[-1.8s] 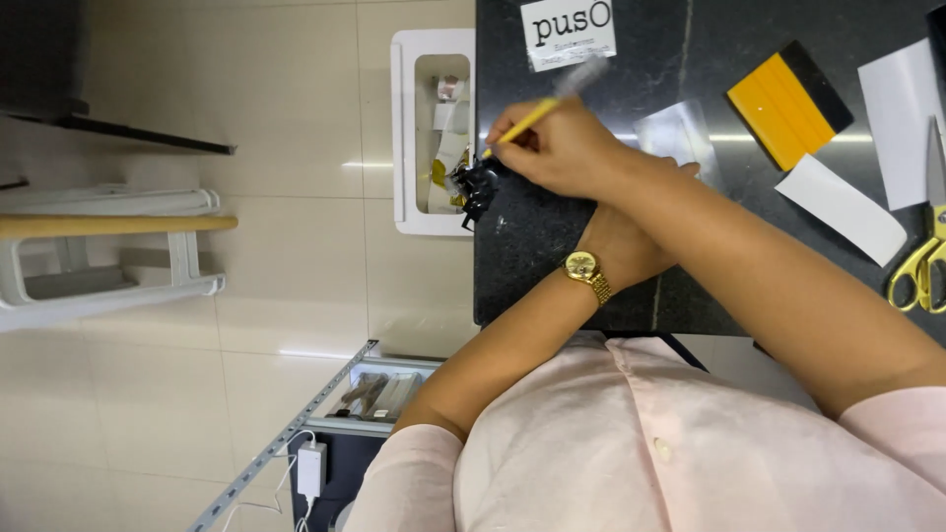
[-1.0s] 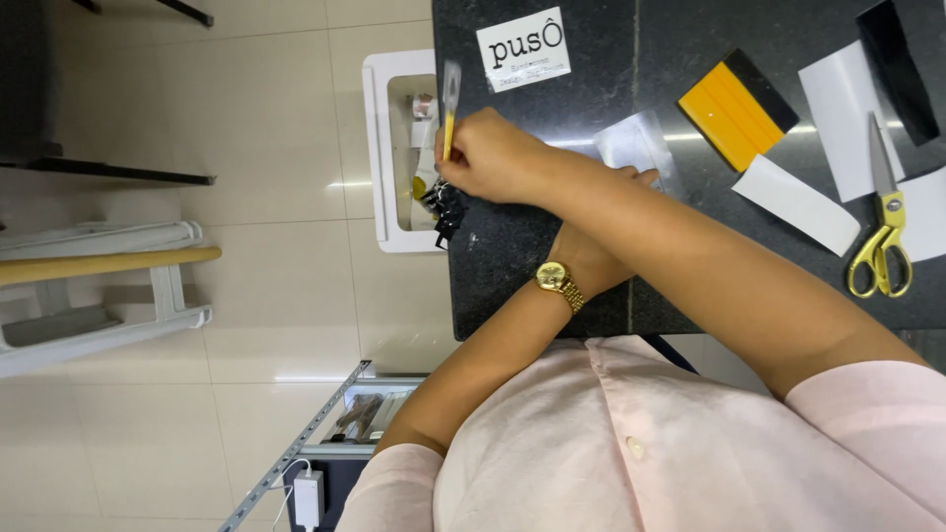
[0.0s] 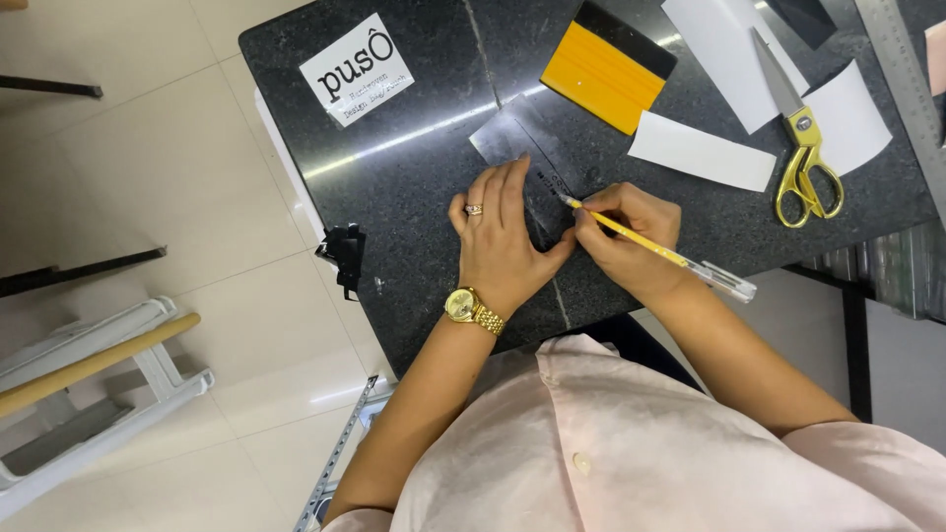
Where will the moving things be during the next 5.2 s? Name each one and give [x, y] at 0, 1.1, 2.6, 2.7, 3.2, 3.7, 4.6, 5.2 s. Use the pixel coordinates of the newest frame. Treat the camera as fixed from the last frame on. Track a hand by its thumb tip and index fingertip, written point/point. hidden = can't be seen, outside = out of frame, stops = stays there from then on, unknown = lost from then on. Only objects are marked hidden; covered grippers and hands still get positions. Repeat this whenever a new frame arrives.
yellow craft knife with clear cap: [656, 248] [641, 252] [644, 253] [644, 253] [643, 252] [645, 252] [665, 224] [455, 218]
left hand: [569, 231]/[526, 159] [562, 234]/[525, 160] [563, 234]/[526, 160] [564, 234]/[525, 160] [563, 235]/[525, 161] [563, 234]/[525, 160] [568, 231]/[525, 159] [527, 236]/[485, 209]
right hand: [576, 207]/[583, 208] [572, 206]/[576, 214] [573, 206]/[576, 215] [574, 205]/[577, 214] [571, 206]/[577, 214] [572, 207]/[576, 216] [577, 207]/[586, 203] [388, 249]/[379, 238]

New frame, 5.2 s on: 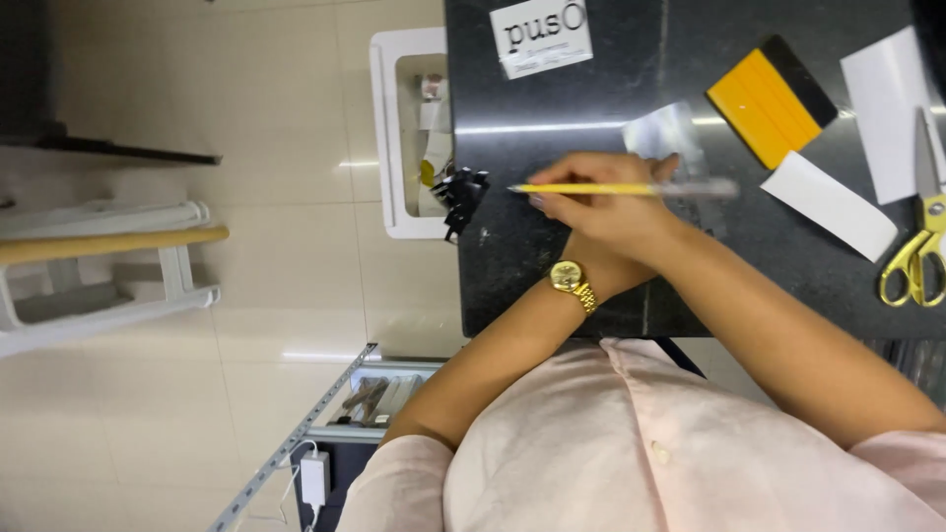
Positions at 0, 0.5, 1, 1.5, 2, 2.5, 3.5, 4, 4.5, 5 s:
yellow craft knife with clear cap: [622, 189] [548, 175] [863, 170] [776, 298] [773, 291] stops
left hand: [666, 234]/[639, 194] [649, 235]/[627, 183] [694, 252]/[681, 172] [693, 247]/[697, 167] stops
right hand: [542, 195]/[538, 181] [493, 179]/[488, 177] [740, 141]/[750, 138] [713, 227]/[718, 234] [710, 220]/[715, 226] stops

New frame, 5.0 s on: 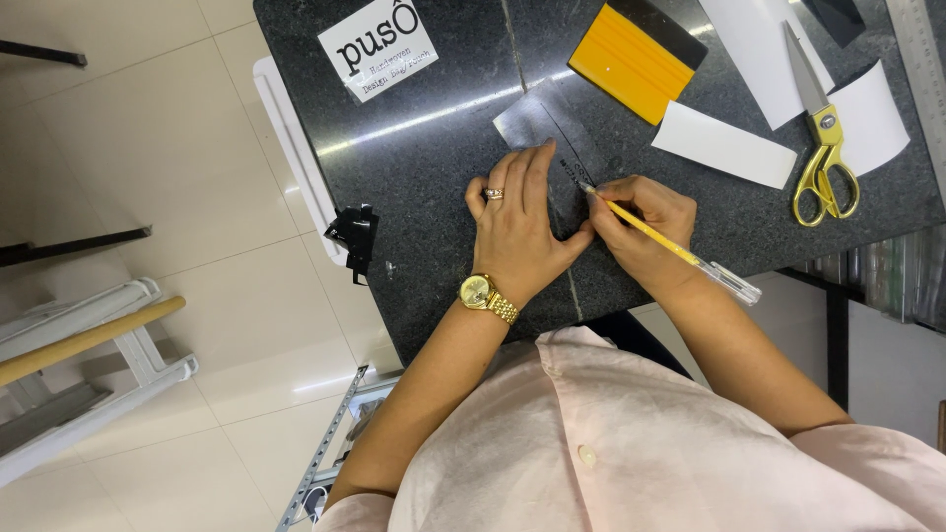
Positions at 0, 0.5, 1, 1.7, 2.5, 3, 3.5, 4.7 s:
yellow craft knife with clear cap: [671, 244] [671, 244] [674, 243] [671, 243] [751, 187] [674, 239] stops
right hand: [592, 191]/[598, 196] [593, 190]/[597, 197] [594, 192]/[598, 197] [594, 191]/[598, 196] [676, 150]/[685, 142] [596, 193]/[600, 200] stops

